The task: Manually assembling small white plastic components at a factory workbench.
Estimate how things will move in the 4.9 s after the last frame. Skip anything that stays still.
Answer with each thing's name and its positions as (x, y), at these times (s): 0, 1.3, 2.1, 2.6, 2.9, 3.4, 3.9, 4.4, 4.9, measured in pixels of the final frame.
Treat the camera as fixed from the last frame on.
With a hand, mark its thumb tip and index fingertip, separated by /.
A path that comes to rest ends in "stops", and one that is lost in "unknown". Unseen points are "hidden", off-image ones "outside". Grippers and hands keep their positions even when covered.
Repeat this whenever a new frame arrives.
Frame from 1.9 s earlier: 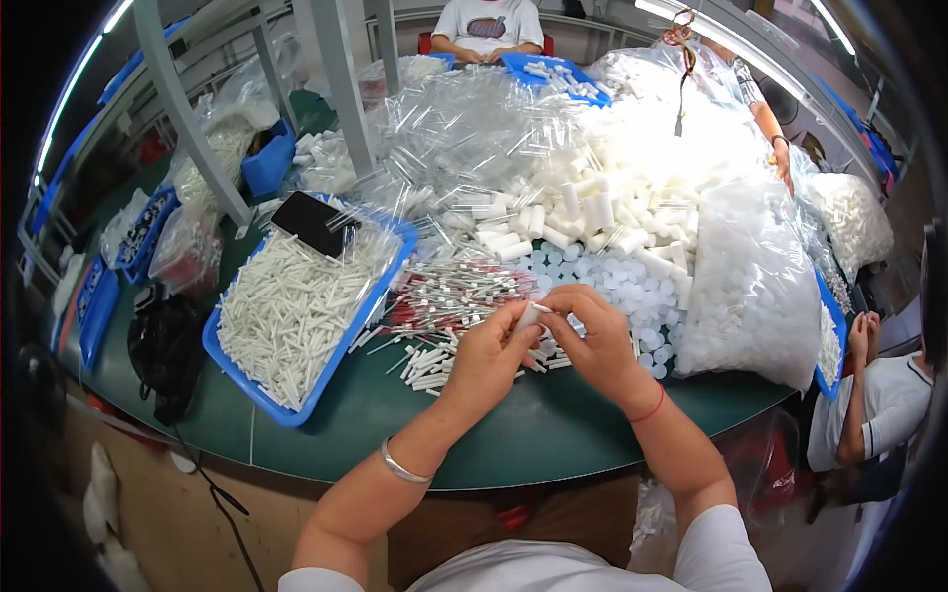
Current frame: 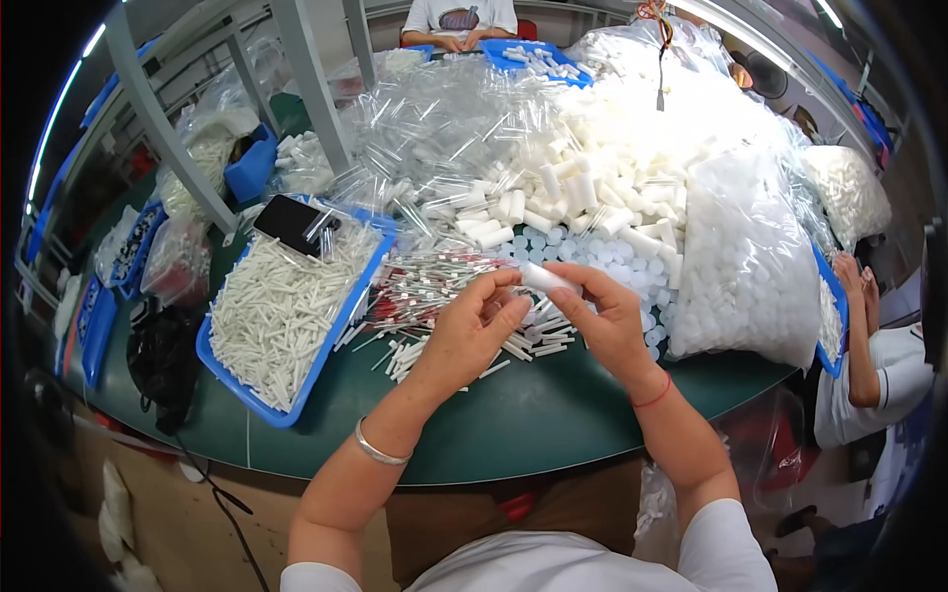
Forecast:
white cylinder: (545, 280) hidden (507, 336) (531, 363) (646, 446) (617, 481) (606, 487) (610, 489) (615, 490)
left hand: (515, 300)/(514, 274) (519, 325)/(523, 362) (494, 294)/(518, 336) (508, 307)/(551, 348) (541, 357)/(553, 345) (606, 493)/(628, 467) (606, 487)/(616, 466) (596, 520)/(619, 449) (600, 526)/(618, 451)
right hand: (557, 294)/(552, 269) (523, 355)/(488, 323) (526, 313)/(495, 289) (539, 390)/(538, 324) (642, 470)/(644, 416) (626, 507)/(642, 449) (596, 515)/(626, 466) (596, 518)/(631, 461) (601, 529)/(628, 464)

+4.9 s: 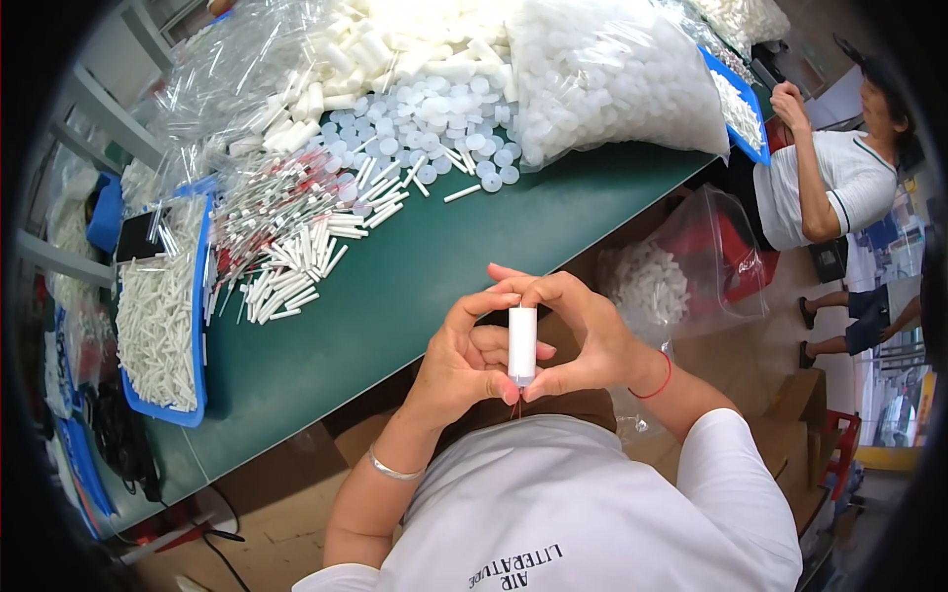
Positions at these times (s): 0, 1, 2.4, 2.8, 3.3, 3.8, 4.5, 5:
thin white stem with red wire: hidden hidden (308, 241) (313, 243) (310, 275) (370, 241) (489, 142) (464, 165)
left hand: (522, 393)/(509, 296) (317, 304)/(308, 292) (306, 258)/(310, 246) (315, 263)/(315, 250) (325, 265)/(322, 257) (361, 255)/(358, 247) (401, 152)/(398, 137) (409, 204)/(409, 175)
right hand: (527, 396)/(519, 306) (626, 315)/(624, 294) (333, 232)/(320, 227) (339, 231)/(323, 226) (358, 250)/(320, 231) (385, 246)/(343, 218) (462, 156)/(463, 145) (448, 178)/(441, 165)

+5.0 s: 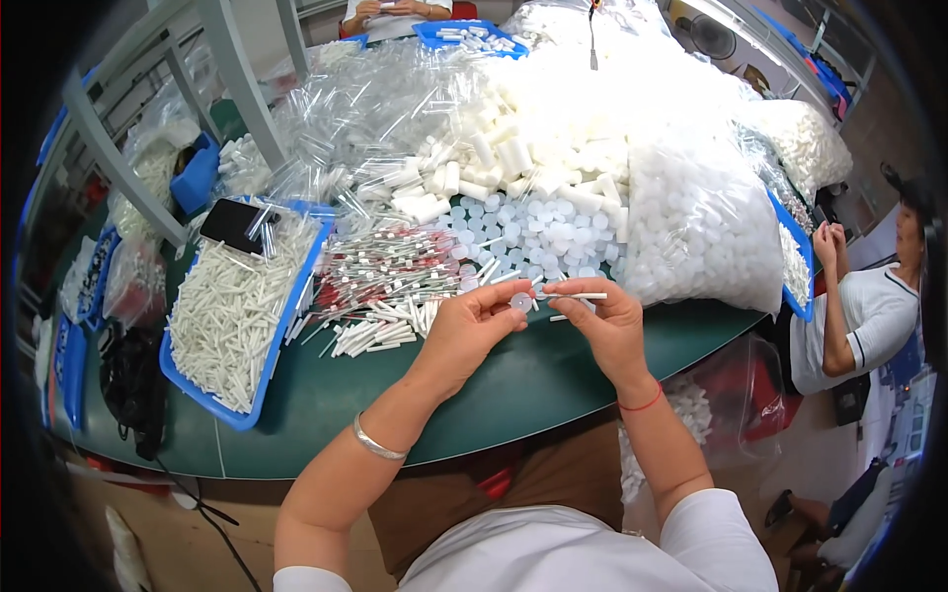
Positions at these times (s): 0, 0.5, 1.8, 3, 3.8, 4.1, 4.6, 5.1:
thin white stem with red wire: (578, 296) (569, 303) (555, 298) (538, 232) hidden hidden hidden hidden
white cylinder: hidden hidden hidden (473, 231) (453, 301) (455, 293) (471, 317) (483, 282)
left hand: (524, 315)/(527, 287) (513, 306)/(516, 280) (525, 314)/(525, 294) (468, 237)/(467, 226) (447, 283)/(469, 283) (452, 297)/(444, 270) (455, 311)/(440, 270) (302, 300)/(291, 282)
right hand: (562, 303)/(559, 290) (560, 307)/(561, 301) (542, 306)/(537, 298) (536, 245)/(526, 236) (479, 286)/(473, 275) (492, 288)/(478, 274) (472, 328)/(458, 298) (484, 295)/(486, 273)

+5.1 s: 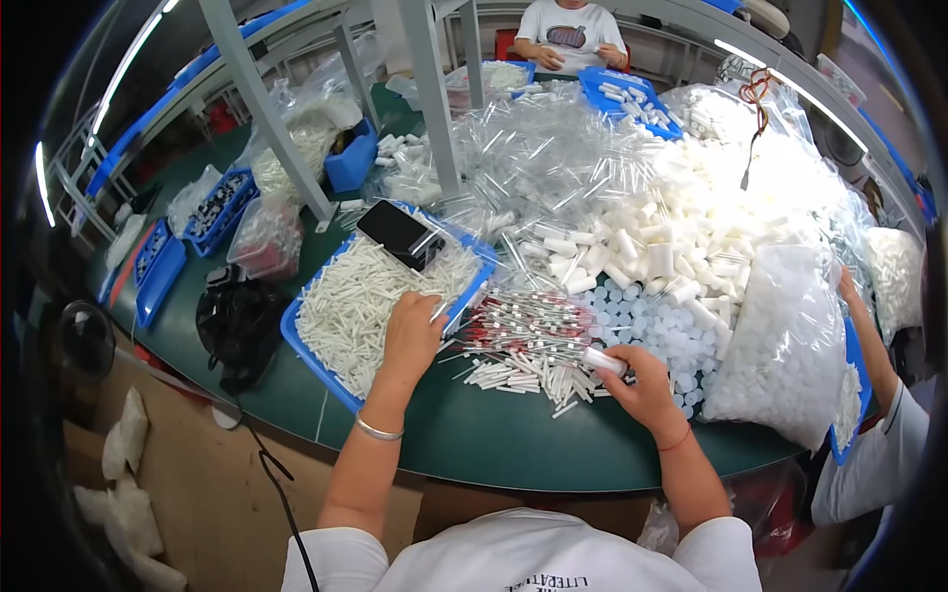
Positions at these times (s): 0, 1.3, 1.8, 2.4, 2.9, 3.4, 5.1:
white cylinder: (604, 361) (580, 378) (586, 380) (594, 382) (587, 378) (590, 437) hidden
left hand: (442, 319)/(436, 300) (596, 376)/(582, 370) (600, 353)/(598, 383) (591, 357)/(595, 389) (583, 342)/(599, 378) (587, 391)/(606, 431) (563, 405)/(569, 394)
right hand: (601, 372)/(609, 355) (589, 393)/(591, 358) (602, 381)/(594, 344) (598, 376)/(569, 354) (602, 366)/(580, 336) (585, 458)/(606, 407) (589, 371)/(596, 369)

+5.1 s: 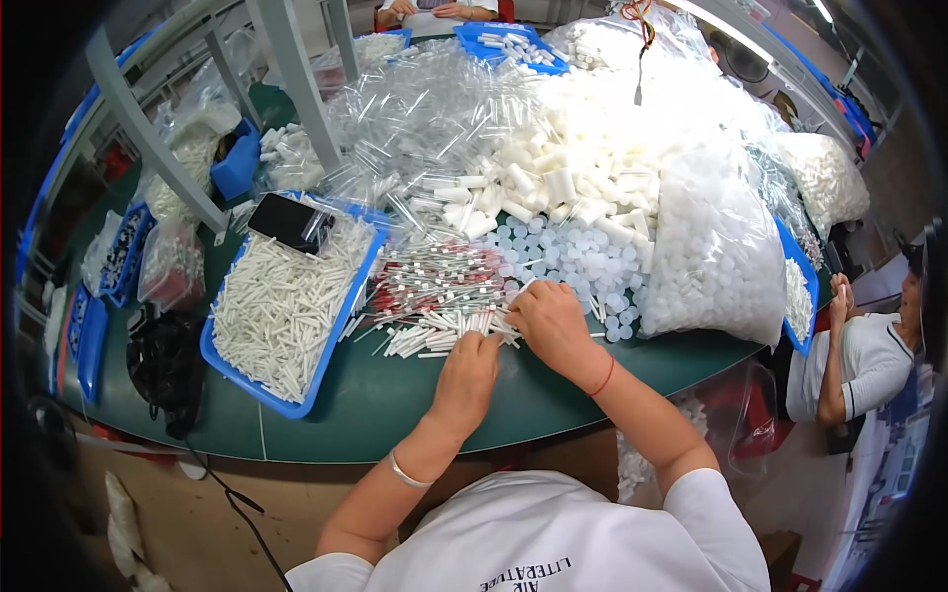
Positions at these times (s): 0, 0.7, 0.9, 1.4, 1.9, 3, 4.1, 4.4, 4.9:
thin white stem with red wire: hidden (533, 348) (533, 354) (535, 369) (564, 359) (639, 323) (604, 343) (606, 338) (611, 339)
left hand: (495, 357)/(497, 343) (504, 350)/(509, 337) (508, 354)/(512, 345) (520, 373)/(520, 365) (549, 356)/(551, 338) (590, 305)/(585, 299) (545, 326)/(552, 305) (547, 327)/(555, 305) (548, 327)/(558, 314)
right hand: (513, 315)/(519, 312) (556, 359)/(563, 350) (558, 364)/(566, 358) (546, 371)/(547, 362) (564, 365)/(568, 353) (627, 320)/(626, 310) (589, 345)/(590, 332) stops

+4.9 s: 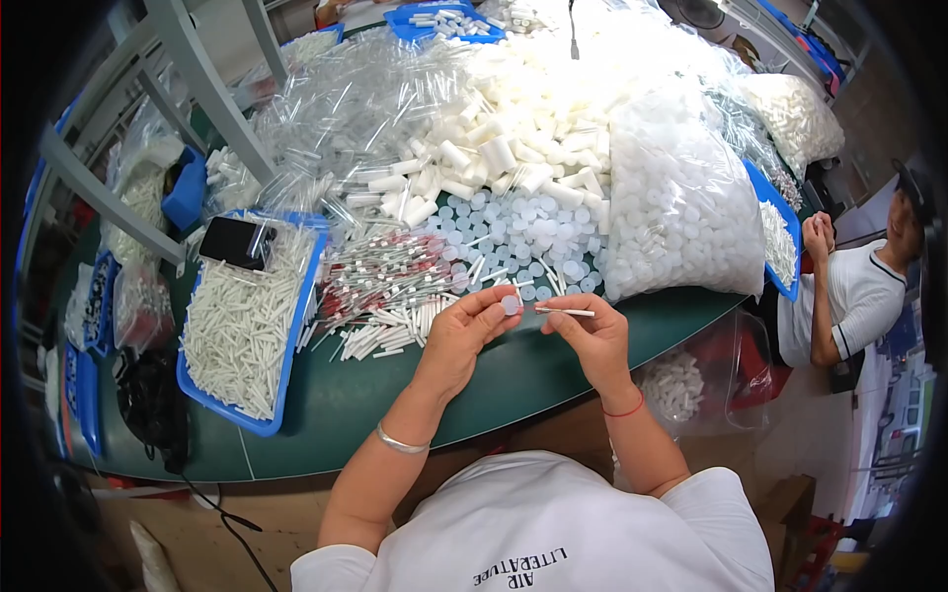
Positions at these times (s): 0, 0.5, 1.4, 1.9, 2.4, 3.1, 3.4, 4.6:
thin white stem with red wire: (569, 311) (563, 316) (541, 277) (566, 247) (554, 250) (501, 295) (502, 314) hidden
translucent round cap: (511, 305) (517, 314) (525, 280) (540, 257) (538, 265) hidden hidden hidden
white cylinder: hidden hidden hidden hidden hidden (490, 310) (482, 322) (492, 358)
left hand: (500, 308)/(511, 291) (507, 316)/(515, 299) (519, 281)/(518, 267) (420, 196)/(413, 180) (473, 168)/(487, 152) (496, 326)/(490, 305) (482, 329)/(486, 314) (488, 364)/(487, 354)
right hand: (553, 316)/(549, 304) (548, 321)/(544, 310) (533, 279)/(527, 277) (551, 251)/(543, 248) (546, 254)/(534, 254) (505, 309)/(501, 292) (501, 328)/(502, 314) (510, 365)/(502, 348)

